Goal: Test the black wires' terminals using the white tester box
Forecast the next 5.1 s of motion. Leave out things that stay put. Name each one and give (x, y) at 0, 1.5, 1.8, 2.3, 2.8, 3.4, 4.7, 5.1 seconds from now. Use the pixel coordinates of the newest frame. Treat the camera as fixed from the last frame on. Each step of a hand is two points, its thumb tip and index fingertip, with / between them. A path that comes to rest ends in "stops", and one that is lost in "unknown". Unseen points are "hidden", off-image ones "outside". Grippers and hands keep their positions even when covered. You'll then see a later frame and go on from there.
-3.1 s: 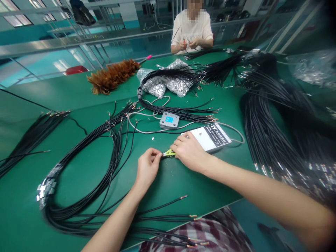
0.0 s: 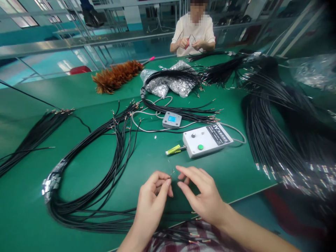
black wire with stripped end: (168, 178) (171, 175) (169, 177) (172, 177) (163, 163) (163, 154) (165, 154) (158, 158)
left hand: (172, 179)/(171, 184) (173, 176)/(172, 175) (171, 176)/(168, 179) (172, 176)/(172, 180) (166, 160)/(162, 164) (166, 152)/(161, 156) (165, 151)/(162, 155) (159, 155)/(155, 159)
right hand: (181, 184)/(175, 170) (166, 177)/(169, 182) (173, 176)/(173, 179) (170, 179)/(173, 182) (178, 152)/(175, 149) (178, 148)/(179, 152) (206, 157)/(202, 156) (206, 156)/(202, 156)

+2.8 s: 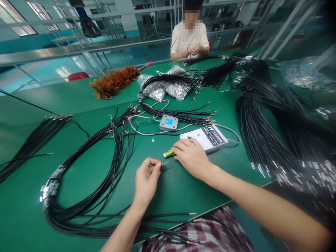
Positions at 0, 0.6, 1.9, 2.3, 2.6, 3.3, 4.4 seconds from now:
black wire with stripped end: (160, 165) (160, 156) (163, 156) (155, 161) (169, 176) (166, 181) (155, 162)
left hand: (164, 162)/(160, 167) (163, 155)/(159, 158) (163, 153)/(160, 157) (156, 158)/(153, 162) (170, 170)/(165, 176) (162, 185)/(162, 192) (150, 182)/(153, 179)
right hand: (175, 154)/(173, 151) (176, 150)/(176, 154) (202, 158)/(198, 157) (201, 157)/(198, 157) (171, 176)/(172, 176) (187, 173)/(186, 175) (191, 172)/(190, 176)

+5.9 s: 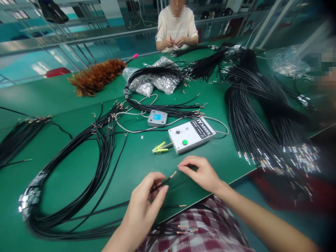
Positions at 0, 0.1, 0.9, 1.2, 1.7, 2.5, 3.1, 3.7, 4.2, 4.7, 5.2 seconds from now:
black wire with stripped end: (167, 180) (168, 176) (164, 171) (161, 170) (162, 171) (158, 172) (165, 172) (155, 171) (160, 172) (156, 170) (155, 167)
left hand: (164, 187)/(165, 184) (167, 180)/(169, 180) (163, 175)/(167, 181) (161, 173)/(164, 179) (162, 174)/(164, 181) (160, 171)/(162, 178) (171, 173)/(172, 169) (158, 168)/(157, 172) (156, 170)/(160, 174) (158, 167)/(155, 173) (156, 163)/(153, 170)
right hand: (179, 167)/(178, 170) (178, 170)/(175, 168) (177, 175)/(170, 163) (176, 182)/(166, 167) (168, 167)/(167, 165) (157, 164)/(157, 168) (165, 173)/(169, 176) (174, 164)/(172, 166) (165, 168)/(166, 173) (158, 169)/(159, 170) (160, 163)/(162, 166)

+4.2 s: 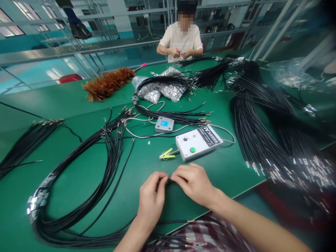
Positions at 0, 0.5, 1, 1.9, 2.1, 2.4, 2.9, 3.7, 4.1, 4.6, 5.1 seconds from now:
black wire with stripped end: (168, 178) (164, 176) (163, 174) (156, 161) (157, 161) (158, 161) (158, 161) (158, 159) (155, 161) (160, 174) (150, 173)
left hand: (165, 177)/(168, 180) (167, 174)/(164, 180) (165, 170)/(161, 176) (161, 155)/(156, 160) (162, 156)/(157, 160) (162, 156)/(158, 160) (160, 156)/(158, 160) (157, 157)/(158, 161) (154, 159)/(155, 163) (160, 171)/(160, 176) (148, 182)/(150, 188)
right hand: (173, 174)/(174, 180) (167, 175)/(168, 177) (169, 170)/(170, 172) (169, 154)/(172, 157) (169, 154)/(172, 156) (169, 153)/(171, 156) (169, 152)/(171, 155) (199, 154)/(194, 152) (199, 156)/(195, 155) (164, 175)/(164, 171) (184, 163)/(183, 167)

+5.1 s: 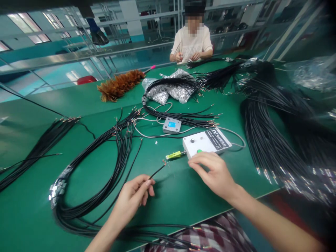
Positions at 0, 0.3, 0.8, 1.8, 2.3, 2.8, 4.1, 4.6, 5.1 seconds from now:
black wire with stripped end: (156, 172) (92, 138) hidden hidden hidden hidden hidden hidden hidden
black wire with stripped end: hidden hidden (188, 227) (170, 180) stops
left hand: (154, 181)/(156, 187) (104, 143)/(109, 145) (184, 224)/(189, 224) (173, 183)/(172, 186) (173, 182)/(175, 186) (171, 183)/(173, 186) (173, 182)/(176, 187) (174, 182)/(176, 190) (172, 182)/(174, 191)
right hand: (190, 164)/(189, 168) (194, 182)/(191, 187) (194, 177)/(193, 181) (183, 202)/(177, 181) (176, 210)/(175, 181) (183, 192)/(179, 171) (183, 190)/(177, 172) (182, 188)/(175, 176) (184, 191)/(175, 179)

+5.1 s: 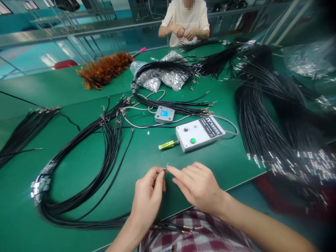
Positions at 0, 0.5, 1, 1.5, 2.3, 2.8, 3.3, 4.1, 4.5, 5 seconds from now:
black wire with stripped end: (163, 170) (164, 170) (164, 171) (167, 174) (161, 170) (160, 168) (153, 161) (156, 151) stops
left hand: (164, 173)/(167, 181) (166, 173)/(167, 180) (163, 175)/(165, 178) (170, 175)/(173, 167) (162, 166)/(160, 170) (162, 166)/(161, 170) (157, 157)/(152, 162) (160, 146)/(156, 150) (159, 146)/(157, 150) (157, 147)/(157, 150)
right hand: (176, 180)/(167, 169) (169, 173)/(168, 165) (164, 169)/(165, 171) (165, 174)/(167, 173) (166, 171)/(166, 166) (172, 167)/(171, 165) (171, 148)/(169, 148) (171, 142)/(170, 145) (170, 142)/(169, 144) (199, 142)/(194, 140)

